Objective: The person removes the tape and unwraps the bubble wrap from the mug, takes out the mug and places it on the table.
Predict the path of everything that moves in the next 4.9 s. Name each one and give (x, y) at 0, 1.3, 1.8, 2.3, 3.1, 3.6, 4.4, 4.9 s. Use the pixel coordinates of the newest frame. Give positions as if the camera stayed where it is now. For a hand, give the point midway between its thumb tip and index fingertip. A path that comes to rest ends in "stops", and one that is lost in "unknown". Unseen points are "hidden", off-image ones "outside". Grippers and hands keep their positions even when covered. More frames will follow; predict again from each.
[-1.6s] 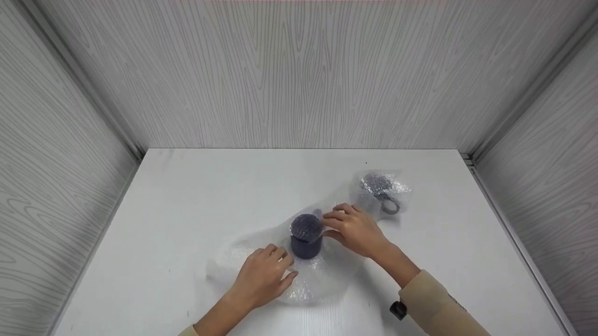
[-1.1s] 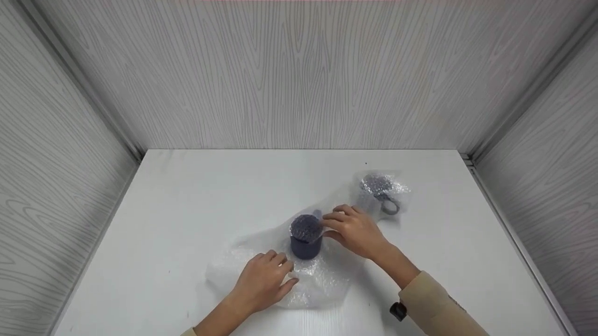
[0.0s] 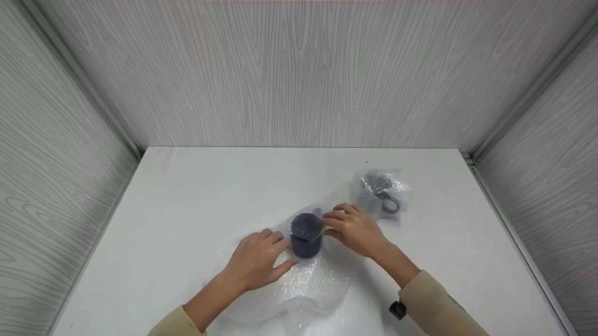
left hand: (289, 251) (288, 229) (287, 228) (285, 227) (283, 221) (280, 215) (273, 199) (269, 192)
right hand: (319, 223) (317, 225) (313, 235) stops

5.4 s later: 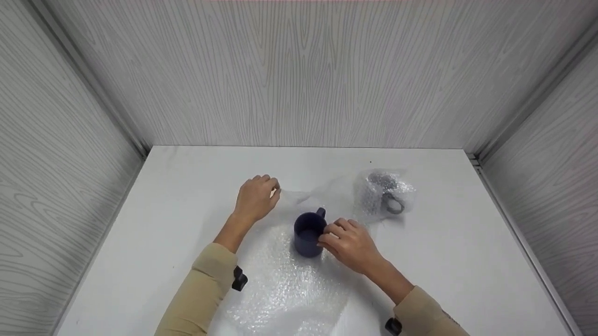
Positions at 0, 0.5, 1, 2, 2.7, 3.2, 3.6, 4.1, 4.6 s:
left hand: (274, 185) (273, 183) (270, 186) (270, 182) (282, 194) (294, 218) (302, 227) (309, 229) (313, 226)

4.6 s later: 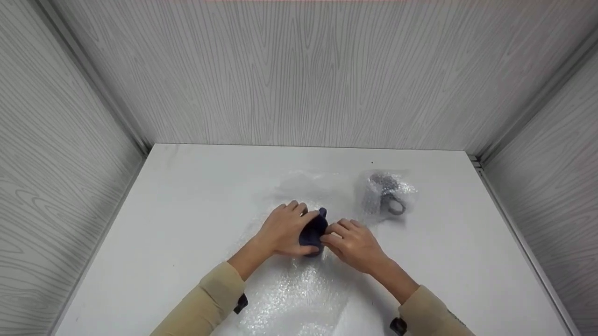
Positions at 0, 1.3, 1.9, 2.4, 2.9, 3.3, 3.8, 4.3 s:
dark blue mug: (311, 234) (312, 234) (312, 234) (312, 233) (307, 230) (284, 225) (245, 223) (207, 224)
left hand: (314, 226) (314, 225) (316, 225) (316, 225) (308, 223) (286, 217) (248, 213) (208, 215)
right hand: (318, 236) (330, 241) (329, 245) stops

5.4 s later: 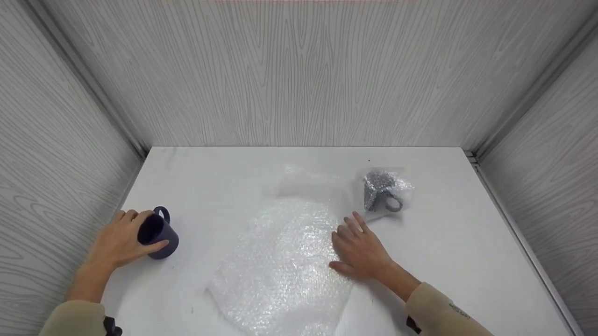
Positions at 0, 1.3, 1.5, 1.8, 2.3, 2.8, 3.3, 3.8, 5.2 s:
left hand: (156, 224) (181, 216) (194, 218) (221, 225) (254, 238) (276, 253) (285, 267) (285, 268) (280, 257)
right hand: (328, 243) (328, 243) (328, 243) (328, 244) (328, 243) (328, 244) (328, 243) (328, 243) (320, 255)

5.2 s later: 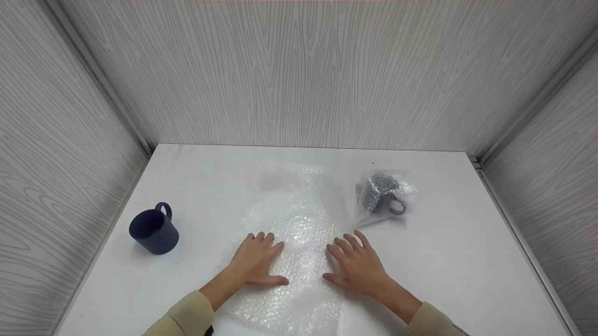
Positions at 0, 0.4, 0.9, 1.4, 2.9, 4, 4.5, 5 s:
clear bubble wrap sheet: (291, 247) (289, 243) (287, 239) (285, 233) (272, 213) stops
left hand: (282, 257) (280, 254) (278, 251) (275, 244) (264, 223) stops
right hand: (322, 255) (319, 268) (317, 268) (315, 260) (303, 235) (337, 218) (368, 194) (377, 185)

